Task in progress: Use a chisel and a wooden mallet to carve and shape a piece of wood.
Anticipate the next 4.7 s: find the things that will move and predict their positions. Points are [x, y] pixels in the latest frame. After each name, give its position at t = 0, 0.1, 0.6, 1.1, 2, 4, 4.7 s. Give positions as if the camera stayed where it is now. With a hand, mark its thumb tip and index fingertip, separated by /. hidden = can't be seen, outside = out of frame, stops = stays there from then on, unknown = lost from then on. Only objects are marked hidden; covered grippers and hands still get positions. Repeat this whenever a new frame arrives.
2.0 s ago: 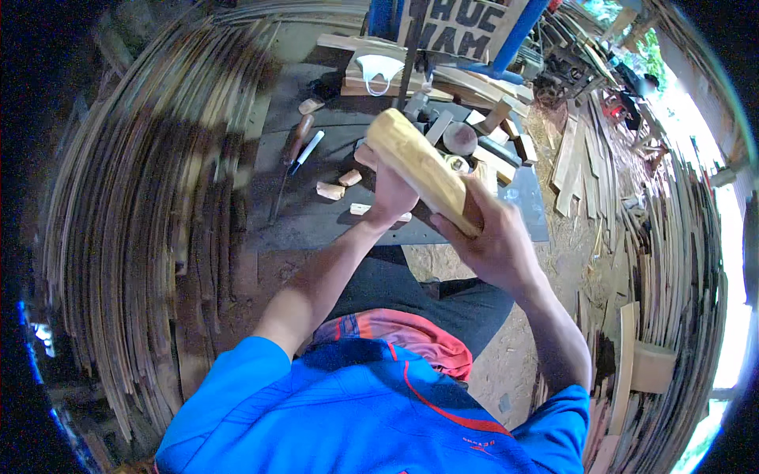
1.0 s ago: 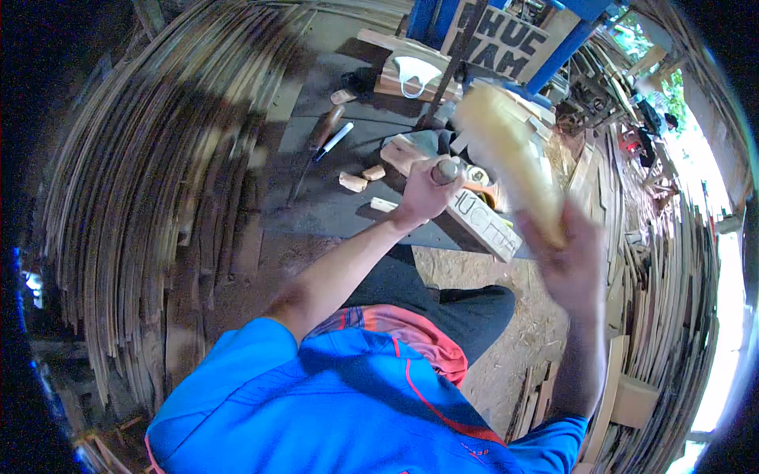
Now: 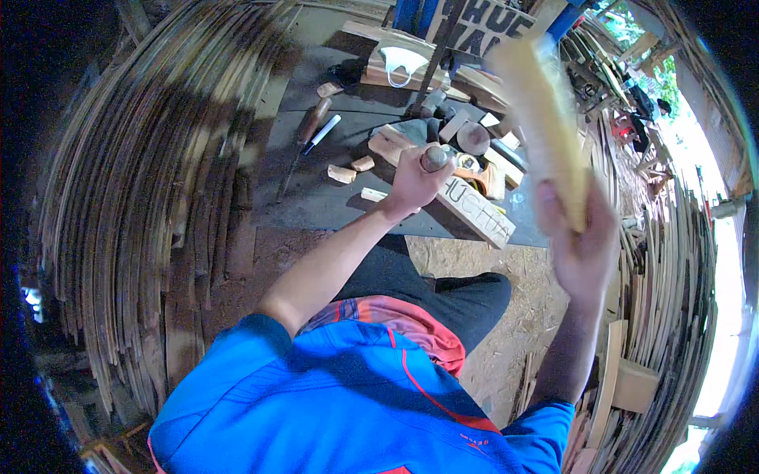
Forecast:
pale wooden block mallet: [546, 130] [628, 128] [591, 131] [616, 176] [483, 175] [604, 154] [495, 211]
right hand: [547, 187]/[552, 177] [577, 176]/[583, 164] [528, 190]/[553, 167] [549, 201]/[564, 178] [482, 229]/[495, 202] [533, 176]/[556, 158] [471, 228]/[479, 235]

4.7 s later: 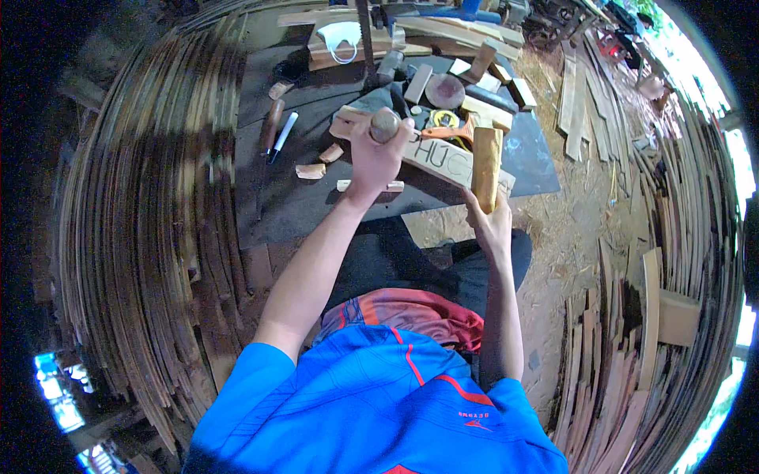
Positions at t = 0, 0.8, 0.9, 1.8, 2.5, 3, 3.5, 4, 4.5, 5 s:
pale wooden block mallet: [486, 166] [467, 151] stops
chisel with round wooden handle: [383, 126] [382, 158] [379, 155] [393, 166] [393, 155] [400, 161] [395, 161] [382, 134] [372, 117] [364, 105]
small notched wood workpiece: [370, 186] [370, 186] [370, 186] [370, 186] [370, 186] [370, 186] [373, 187] [376, 188] [380, 191] [386, 189]
left hand: [407, 121]/[397, 135] [412, 150]/[401, 164] [408, 147]/[399, 158] [418, 155]/[406, 166] [418, 145]/[403, 161] [423, 150]/[409, 163] [419, 173]/[399, 145] [389, 195]/[380, 179] [387, 200]/[380, 189] [388, 199]/[380, 188]
right hand: [465, 191]/[478, 195] [468, 184]/[497, 163] [467, 180]/[495, 161] [268, 349]/[273, 333] [268, 336]/[283, 316] [263, 330]/[275, 310] [405, 217]/[427, 137] [355, 135]/[365, 132] [348, 116]/[358, 119] [337, 107]/[346, 113]

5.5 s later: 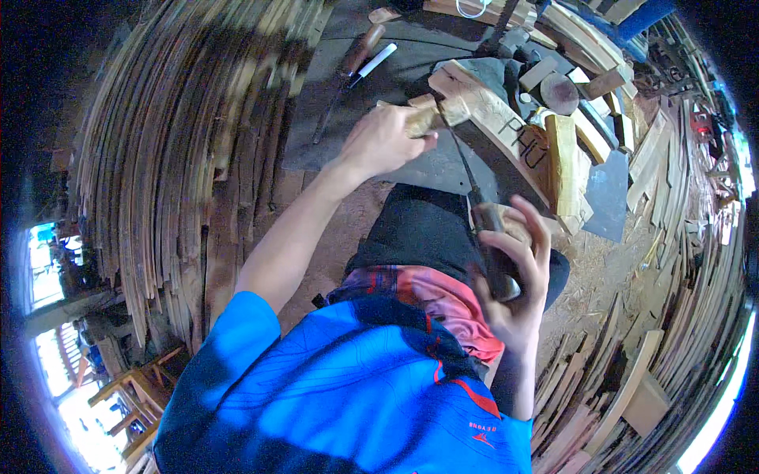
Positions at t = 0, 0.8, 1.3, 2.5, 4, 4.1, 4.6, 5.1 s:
chisel with round wooden handle: [485, 225] [452, 240] [458, 243] [469, 245] [459, 249] [459, 249] [473, 244] [516, 240]
small notched wood workpiece: [439, 115] [426, 155] [426, 156] [416, 158] [432, 167] [430, 168] [418, 155] [459, 168]
left hand: [435, 142]/[422, 126] [420, 168]/[406, 164] [427, 175]/[413, 166] [420, 187]/[405, 189] [424, 182]/[413, 161] [420, 183]/[413, 165] [434, 188]/[409, 190] [457, 179]/[454, 160]
right hand: [472, 271]/[489, 237] [428, 260]/[453, 261] [445, 272]/[461, 258] [461, 275]/[472, 253] [443, 266]/[458, 267] [443, 267]/[459, 268] [457, 263]/[471, 264] [500, 258]/[512, 251]

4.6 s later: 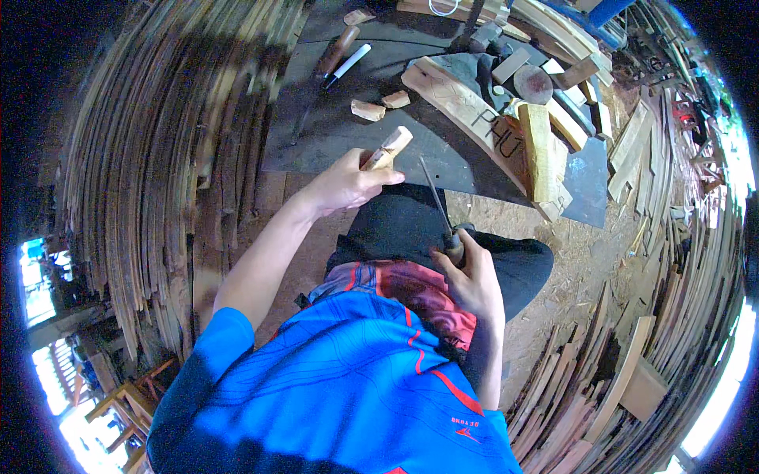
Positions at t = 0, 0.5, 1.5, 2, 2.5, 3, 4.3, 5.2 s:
pale wooden block mallet: [538, 153] [538, 153] [538, 153] [538, 153] [538, 153] [538, 153] [538, 153] [612, 125]
chisel with round wooden handle: [448, 235] [492, 228] [553, 219] [538, 201] [502, 167] [478, 122] [471, 116] [481, 121]
small notched wood workpiece: [388, 149] [431, 161] [437, 155] [436, 157] [436, 156] [436, 156] [456, 166] [456, 166]
left hand: [404, 180]/[380, 184] [429, 171]/[426, 153] [439, 162]/[437, 141] [433, 159]/[432, 144] [433, 160]/[434, 146] [432, 160]/[434, 146] [505, 151]/[500, 112] [499, 138]/[487, 117]
right hand: [434, 254]/[449, 255] [477, 247]/[489, 239] [607, 305]/[549, 179] [594, 242]/[516, 172] [549, 177]/[475, 161] [490, 108]/[462, 139] [481, 111]/[457, 130] [600, 174]/[614, 162]

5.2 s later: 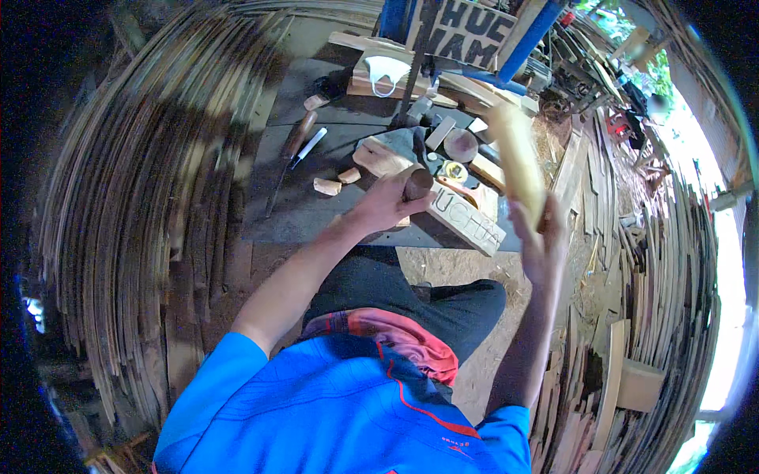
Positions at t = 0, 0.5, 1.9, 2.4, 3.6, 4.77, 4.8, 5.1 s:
pale wooden block mallet: [519, 164] [569, 144] [511, 167] [548, 211] [444, 186] [455, 260] [447, 261] [415, 242]
chisel with round wooden handle: [416, 186] [427, 194] [409, 184] [421, 188] [408, 187] [338, 237] [333, 243] [330, 251]
left hand: [432, 197]/[422, 183] [440, 211]/[433, 189] [422, 199]/[412, 171] [435, 202]/[429, 181] [424, 205]/[413, 186] [353, 234]/[353, 224] [350, 242]/[351, 230] [341, 258]/[343, 238]
right hand: [514, 205]/[528, 192] [524, 212]/[544, 190] [491, 232]/[512, 215] [516, 258]/[532, 227] [438, 253]/[445, 236] [449, 292]/[460, 287] [445, 294]/[458, 290] [407, 270]/[429, 266]

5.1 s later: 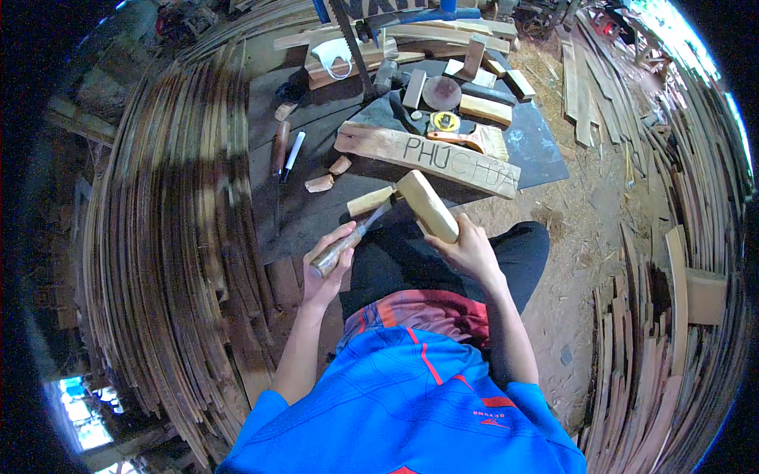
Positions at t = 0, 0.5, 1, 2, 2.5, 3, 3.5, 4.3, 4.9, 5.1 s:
pale wooden block mallet: [428, 207] [428, 204] [433, 211] [441, 216] [432, 233] [416, 234] [393, 199] [441, 184] [447, 209] [446, 210]
chisel with round wooden handle: [340, 248] [344, 248] [340, 235] [350, 170] [382, 182] [389, 185] [323, 207] [298, 221] [344, 216] [347, 216]
small notched wood workpiece: [372, 200] [379, 200] [391, 192] [377, 190] stops
left hand: [353, 251]/[349, 230] [363, 250]/[358, 233] [359, 231]/[353, 215] [371, 172]/[369, 171] [406, 181]/[392, 175] [414, 188]/[394, 173] [349, 195]/[343, 190] [326, 201]/[324, 198] [371, 206]/[369, 201] [373, 208]/[372, 203]
right hand: [429, 239]/[452, 227] [425, 230]/[437, 228] [433, 236]/[433, 238] [441, 239]/[442, 242] [445, 252]/[450, 249] [407, 226]/[419, 239] [397, 209]/[410, 223] [448, 196]/[438, 208] [453, 222]/[447, 232] [452, 221]/[446, 232]

